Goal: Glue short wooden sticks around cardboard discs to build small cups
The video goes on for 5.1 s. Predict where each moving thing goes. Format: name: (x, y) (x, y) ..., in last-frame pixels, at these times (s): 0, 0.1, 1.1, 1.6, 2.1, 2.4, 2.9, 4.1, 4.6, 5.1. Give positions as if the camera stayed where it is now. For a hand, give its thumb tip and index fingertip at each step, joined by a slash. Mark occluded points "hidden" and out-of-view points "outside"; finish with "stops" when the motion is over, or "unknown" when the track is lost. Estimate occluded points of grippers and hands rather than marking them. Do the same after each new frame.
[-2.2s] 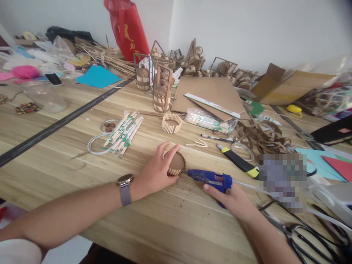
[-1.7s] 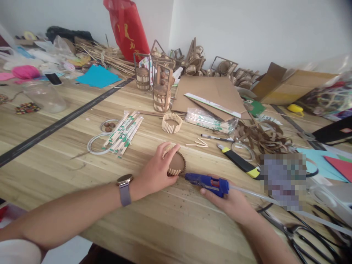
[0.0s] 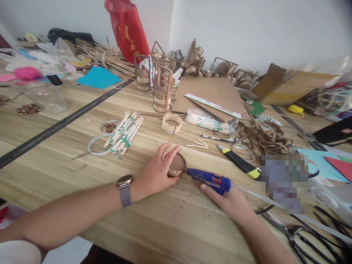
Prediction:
blue hot glue gun: (212, 181) (216, 177) (225, 172) stops
short wooden stick: (200, 143) (200, 143) (193, 150) (190, 154) (185, 172) (183, 173) (181, 174) (180, 173) hidden hidden
short wooden stick: (202, 147) (202, 147) (196, 153) (193, 156) stops
right hand: (201, 183)/(200, 182) (204, 179)/(204, 180) (200, 146)/(194, 141) (192, 156)/(190, 158) (186, 172)/(186, 173) (185, 172)/(182, 172) (183, 173)/(180, 173) (183, 174)/(179, 175) (215, 169)/(212, 171) (225, 177)/(228, 177)

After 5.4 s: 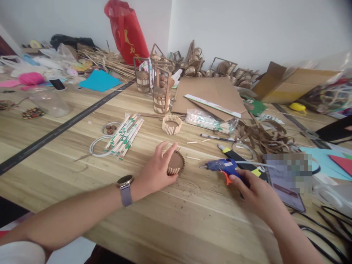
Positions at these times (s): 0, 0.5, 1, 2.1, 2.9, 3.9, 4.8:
blue hot glue gun: (227, 169) (227, 179) (213, 186) (208, 186) (208, 185) (231, 167) (230, 167)
right hand: (229, 174)/(230, 177) (214, 185)/(213, 185) (203, 190)/(202, 185) (199, 189)/(200, 193) (199, 189)/(201, 193) (233, 169)/(236, 176) (195, 164)/(190, 162)

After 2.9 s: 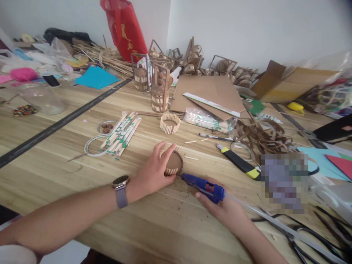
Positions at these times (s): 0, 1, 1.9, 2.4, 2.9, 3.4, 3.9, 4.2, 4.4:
blue hot glue gun: (206, 187) (230, 167) stops
short wooden stick: (191, 158) (191, 158) (190, 160) (180, 173) (178, 173) (178, 173) hidden hidden hidden
right hand: (197, 190)/(198, 193) (232, 170)/(234, 176) (194, 164)/(188, 162) (183, 174)/(179, 176) (180, 173)/(176, 175) (180, 173)/(176, 175) (216, 165)/(215, 167) (225, 170)/(235, 173) (226, 177)/(233, 176)

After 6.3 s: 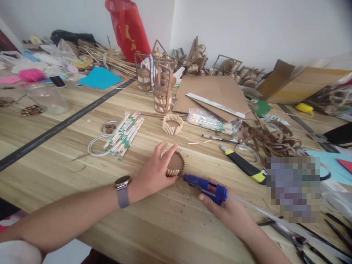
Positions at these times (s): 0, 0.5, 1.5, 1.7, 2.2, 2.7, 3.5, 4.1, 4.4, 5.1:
blue hot glue gun: (208, 188) (208, 188) (222, 164) stops
short wooden stick: hidden hidden (185, 154) (185, 154) (183, 152) (181, 151) (183, 174) stops
right hand: (199, 192)/(198, 192) (199, 192)/(199, 192) (225, 170)/(222, 172) (221, 168)/(219, 165) (185, 150)/(172, 140) (182, 148)/(176, 145) (185, 176)/(182, 179) (182, 175)/(176, 177) stops

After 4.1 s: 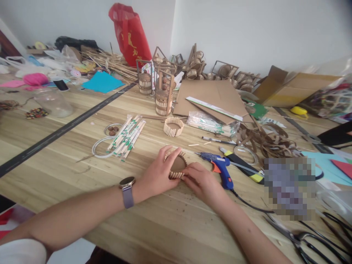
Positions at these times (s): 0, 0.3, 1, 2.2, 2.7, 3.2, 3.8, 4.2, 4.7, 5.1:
blue hot glue gun: (219, 164) (219, 164) (219, 164) (225, 159) (247, 169) (221, 186) (214, 190) stops
right hand: (183, 176)/(178, 177) (183, 175)/(180, 177) (183, 176)/(179, 178) (224, 172)/(228, 170) (229, 174)/(232, 179) (207, 189)/(206, 187) (201, 192)/(208, 199) (200, 192)/(205, 197) stops

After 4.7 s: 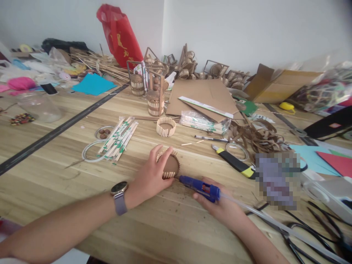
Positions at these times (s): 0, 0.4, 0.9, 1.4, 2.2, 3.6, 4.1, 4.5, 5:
blue hot glue gun: (202, 188) (202, 188) (201, 188) (212, 179) (208, 168) stops
short wooden stick: (187, 144) (187, 144) (187, 144) (187, 144) (187, 144) (176, 174) stops
right hand: (192, 190)/(197, 195) (192, 190)/(196, 194) (192, 190)/(196, 195) (200, 179)/(200, 180) (195, 152)/(192, 153) (180, 176)/(176, 178) (179, 175)/(176, 178) (179, 175)/(176, 178) (181, 172)/(177, 171)

